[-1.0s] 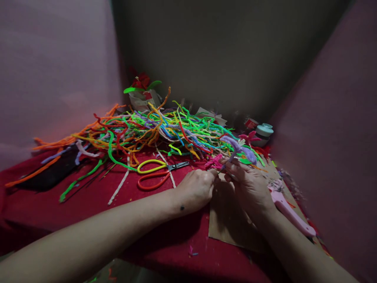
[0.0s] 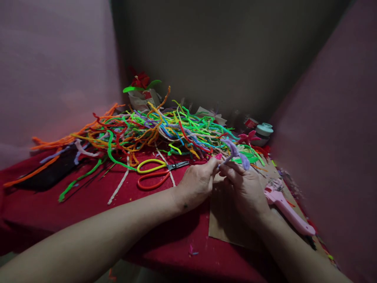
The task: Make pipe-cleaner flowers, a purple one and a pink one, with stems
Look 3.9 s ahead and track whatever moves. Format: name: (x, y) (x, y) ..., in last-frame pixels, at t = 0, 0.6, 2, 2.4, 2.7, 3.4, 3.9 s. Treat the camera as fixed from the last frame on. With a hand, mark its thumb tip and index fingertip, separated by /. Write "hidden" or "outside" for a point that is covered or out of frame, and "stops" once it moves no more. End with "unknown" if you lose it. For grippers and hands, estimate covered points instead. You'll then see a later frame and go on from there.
purple pipe-cleaner flower with stem: (233, 152) (234, 151) (233, 152) (235, 150) (242, 142) (230, 139) (239, 144)
small roll of tape: hidden hidden hidden (229, 177) (234, 171) (226, 165) hidden
left hand: (219, 171)/(221, 171) (227, 167)/(225, 172) (226, 172)/(222, 180) (225, 169)/(221, 179) (231, 161)/(227, 168) (221, 155)/(222, 162) (223, 159)/(225, 164)
right hand: (220, 166)/(218, 165) (223, 167)/(221, 163) (222, 166)/(219, 165) (225, 163)/(223, 166) (232, 155)/(227, 156) (226, 152)/(220, 151) (228, 158)/(226, 155)

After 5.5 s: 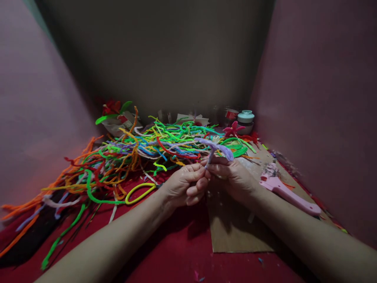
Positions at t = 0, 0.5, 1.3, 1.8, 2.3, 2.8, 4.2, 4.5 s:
left hand: (208, 170)/(208, 176) (211, 170)/(209, 175) (207, 166)/(206, 171) (207, 168)/(210, 169) (209, 171)/(208, 171) (209, 174)/(207, 173) stops

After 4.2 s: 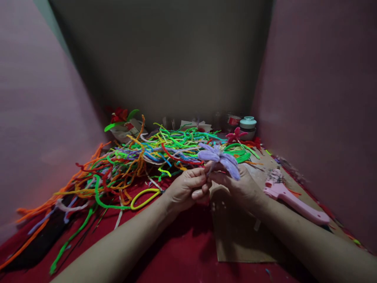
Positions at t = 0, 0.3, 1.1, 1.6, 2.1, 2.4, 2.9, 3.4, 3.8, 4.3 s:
left hand: (209, 175)/(211, 179) (209, 175)/(211, 181) (213, 178)/(214, 181) (210, 175)/(217, 173) (211, 181)/(214, 188) (216, 182)/(215, 182) (212, 175)/(214, 182) (209, 175)/(212, 177) (210, 177)/(215, 181) (210, 177)/(214, 184)
right hand: (211, 175)/(207, 169) (212, 174)/(210, 174) (214, 171)/(218, 170) (211, 175)/(209, 174) (211, 177)/(208, 172) (213, 173)/(210, 172) (210, 173)/(205, 172) (211, 172)/(206, 171) (212, 173)/(210, 171) (213, 175)/(210, 172)

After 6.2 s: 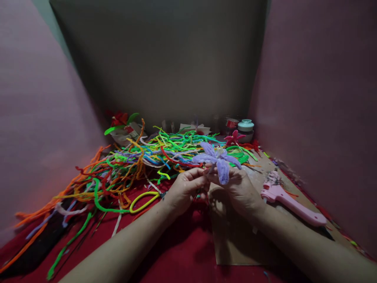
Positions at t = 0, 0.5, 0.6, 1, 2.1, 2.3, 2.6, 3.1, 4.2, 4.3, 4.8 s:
purple pipe-cleaner flower with stem: (216, 158) (226, 153) (227, 152) (225, 154) (221, 150) (221, 150) (224, 152) (226, 156) (220, 154) (222, 155) (219, 157)
left hand: (209, 177)/(209, 178) (211, 179)/(210, 179) (212, 182)/(211, 181) (210, 178)/(210, 183) (210, 176)/(205, 183) (210, 178)/(207, 184) (207, 180)/(207, 186) (210, 179)/(210, 187) (208, 182)/(209, 188) (209, 180)/(209, 187) (210, 180)/(207, 185)
right hand: (210, 175)/(207, 171) (214, 169)/(214, 168) (215, 169)/(217, 167) (212, 172)/(214, 168) (213, 168)/(212, 168) (213, 169)/(211, 167) (213, 170)/(208, 166) (212, 171)/(209, 172) (210, 173)/(203, 173) (211, 172)/(204, 170) (208, 173)/(204, 172)

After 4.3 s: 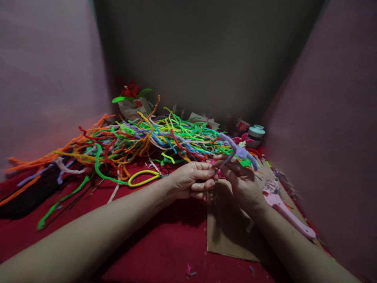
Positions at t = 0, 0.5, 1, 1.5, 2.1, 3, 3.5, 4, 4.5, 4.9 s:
purple pipe-cleaner flower with stem: (237, 151) (233, 153) (235, 148) (235, 149) (237, 149) (236, 150) (235, 149) (235, 149) (239, 151) (260, 141)
left hand: (218, 172)/(217, 179) (217, 172)/(213, 177) (219, 169)/(213, 176) (219, 172)/(221, 176) (218, 172)/(222, 176) (219, 171)/(216, 179) (217, 175)/(218, 180) (220, 176)/(219, 179) (219, 172)/(218, 186) (217, 162)/(220, 176)
right hand: (221, 165)/(214, 162) (218, 165)/(212, 164) (218, 166)/(212, 163) (220, 169)/(216, 162) (220, 170)/(216, 164) (220, 166)/(214, 162) (219, 169)/(211, 165) (220, 166)/(211, 162) (219, 167)/(211, 162) (233, 161)/(229, 158)

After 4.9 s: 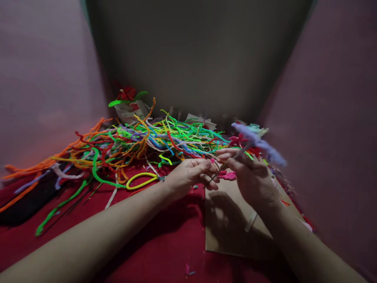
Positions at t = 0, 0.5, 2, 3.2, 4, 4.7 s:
purple pipe-cleaner flower with stem: (252, 140) (317, 123) (236, 146) (243, 149) (241, 146) (240, 149)
green pipe-cleaner leaf: (238, 161) (238, 161) (219, 142) (223, 146) (236, 158) (231, 160)
left hand: (213, 162)/(216, 176) (230, 160)/(232, 163) (221, 166)/(220, 170) (221, 168)/(222, 170) (224, 175)/(219, 173) (217, 173)/(217, 165)
right hand: (227, 160)/(223, 158) (282, 137)/(269, 134) (222, 166)/(218, 173) (221, 165)/(215, 168) (223, 170)/(219, 160) (219, 166)/(213, 165)

